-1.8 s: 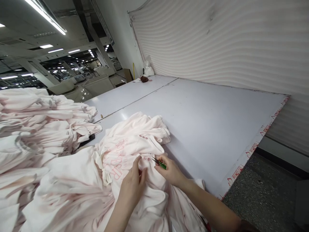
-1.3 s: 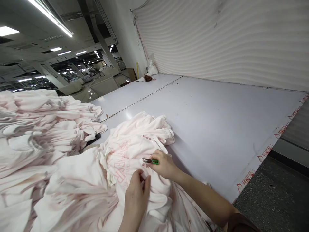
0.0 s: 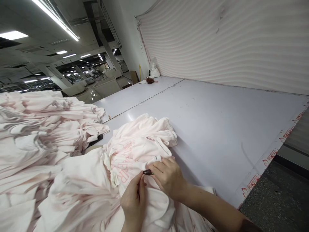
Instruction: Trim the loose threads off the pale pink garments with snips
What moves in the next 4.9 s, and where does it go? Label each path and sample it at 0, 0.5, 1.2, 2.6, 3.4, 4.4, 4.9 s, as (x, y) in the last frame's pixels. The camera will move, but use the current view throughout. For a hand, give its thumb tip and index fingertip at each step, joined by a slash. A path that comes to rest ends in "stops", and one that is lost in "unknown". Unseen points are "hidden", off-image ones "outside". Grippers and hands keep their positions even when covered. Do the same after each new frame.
green-handled thread snips: (149, 172) (161, 166) (151, 181) (165, 166) (168, 166) (154, 156) (159, 168)
pale pink printed garment: (154, 198) (160, 197) (154, 204) (158, 194) (156, 182) (151, 176) (147, 179)
left hand: (142, 179)/(143, 173) (155, 181)/(147, 176) (148, 191)/(146, 182) (146, 176)/(149, 177) (153, 158)/(153, 159) (146, 159)/(147, 160) (136, 166)/(135, 174)
right hand: (150, 171)/(148, 168) (157, 173)/(158, 172) (152, 185)/(149, 182) (161, 169)/(158, 167) (164, 168)/(164, 166) (152, 157)/(149, 153) (157, 169)/(152, 167)

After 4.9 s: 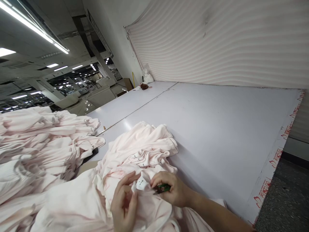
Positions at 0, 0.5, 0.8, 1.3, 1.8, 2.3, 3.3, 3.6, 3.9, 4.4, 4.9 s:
green-handled thread snips: (161, 188) (162, 180) (153, 179) (161, 179) (170, 173) (159, 193) (167, 166) (166, 176) (166, 175) (164, 171) (158, 177)
pale pink printed garment: (147, 206) (149, 204) (148, 208) (152, 211) (156, 205) (154, 216) (155, 204) outside outside hidden hidden
pale pink printed garment: hidden hidden hidden hidden hidden hidden hidden (143, 184) (154, 191) (156, 188) (156, 190)
left hand: (134, 190)/(134, 199) (144, 178)/(147, 180) (144, 179)/(146, 185) (141, 188)/(142, 189) (147, 196)/(145, 202) (145, 195)/(146, 199) (148, 190)/(150, 173) (142, 211)/(145, 213) (149, 192)/(151, 194) (152, 178)/(152, 167) (154, 179)/(153, 178)
right hand: (158, 191)/(152, 190) (157, 183)/(154, 181) (154, 181)/(150, 175) (156, 183)/(153, 178) (165, 175)/(162, 171) (156, 197)/(153, 193) (160, 169)/(158, 173) (160, 180)/(159, 185) (162, 178)/(159, 174) (159, 173)/(160, 177) (154, 178)/(154, 179)

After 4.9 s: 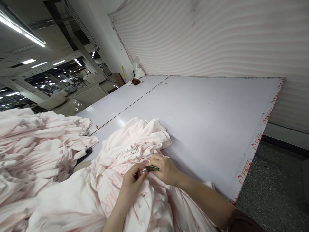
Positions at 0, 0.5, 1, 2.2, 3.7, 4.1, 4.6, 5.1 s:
green-handled thread snips: (151, 168) (156, 164) (154, 170) (151, 174) (160, 160) (154, 171) stops
pale pink printed garment: (150, 180) (149, 181) (147, 183) (150, 187) (151, 181) (149, 185) stops
left hand: (147, 170)/(147, 170) (145, 171)/(146, 174) (145, 172)/(146, 174) (149, 178)/(149, 181) (146, 176)/(146, 181) (145, 174)/(147, 178) (146, 175)/(146, 180) (145, 172)/(146, 178)
right hand: (147, 169)/(147, 171) (149, 173)/(150, 167) (150, 173)/(147, 171) (151, 177)/(149, 174) (150, 161)/(154, 166) (153, 176)/(150, 170) (153, 176)/(151, 172) (154, 177)/(151, 173)

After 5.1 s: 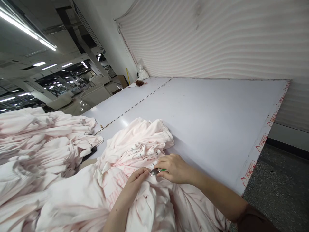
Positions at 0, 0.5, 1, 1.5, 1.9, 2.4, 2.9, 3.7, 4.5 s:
green-handled thread snips: (157, 171) (155, 171) (154, 171) (152, 170) (153, 170) (153, 171) (158, 165) (160, 169) (168, 186)
pale pink printed garment: (154, 182) (155, 181) (154, 182) (153, 181) (154, 181) (154, 182) (154, 179) (152, 182) (155, 198)
left hand: (149, 170)/(150, 176) (150, 168)/(147, 178) (151, 167)/(149, 177) (148, 166)/(149, 169) (148, 171)/(148, 173) (151, 168)/(148, 178) (148, 167)/(148, 174) (147, 170)/(148, 172) (144, 190)/(149, 189)
right hand: (158, 174)/(155, 171) (157, 174)/(159, 171) (155, 175)/(154, 170) (154, 173)/(151, 168) (155, 173)/(153, 169) (155, 174)/(156, 171) (156, 170)/(152, 166) (152, 176)/(151, 166) (164, 189)/(158, 185)

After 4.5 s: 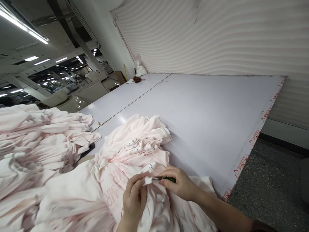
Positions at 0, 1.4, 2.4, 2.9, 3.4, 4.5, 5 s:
green-handled thread snips: (164, 179) (152, 184) (159, 184) (155, 167) (161, 176) (162, 179) (157, 150)
pale pink printed garment: (151, 190) (145, 198) (147, 190) (147, 184) (152, 191) (152, 194) (144, 196)
left hand: (140, 183)/(145, 182) (139, 182)/(133, 173) (147, 169)/(150, 163) (147, 168)/(146, 173) (142, 180)/(146, 178) (144, 183)/(146, 181) (151, 209)/(151, 210)
right hand: (160, 182)/(154, 178) (152, 187)/(148, 181) (153, 187)/(152, 186) (153, 169)/(151, 165) (157, 178)/(154, 176) (158, 181)/(155, 180) (154, 152)/(153, 152)

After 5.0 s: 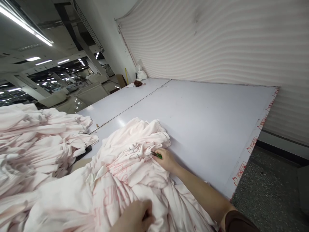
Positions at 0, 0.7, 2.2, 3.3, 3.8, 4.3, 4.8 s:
green-handled thread snips: (157, 155) (152, 159) (154, 160) (151, 165) (155, 165) (156, 166) (160, 171)
pale pink printed garment: (142, 203) (149, 197) hidden hidden hidden hidden hidden
pale pink printed garment: (145, 171) (146, 168) (144, 170) (146, 172) (147, 172) (147, 172) (148, 177)
left hand: (149, 217)/(149, 218) (142, 161)/(146, 158) (145, 164)/(148, 164) (145, 167)/(144, 172) (144, 167)/(144, 173) (145, 167)/(147, 169) (146, 176)/(146, 173)
right hand: (153, 156)/(152, 156) (148, 162)/(145, 157) (149, 163)/(147, 158) (148, 164)/(146, 166) (153, 169)/(151, 165) (155, 168)/(152, 165) (153, 173)/(150, 169)

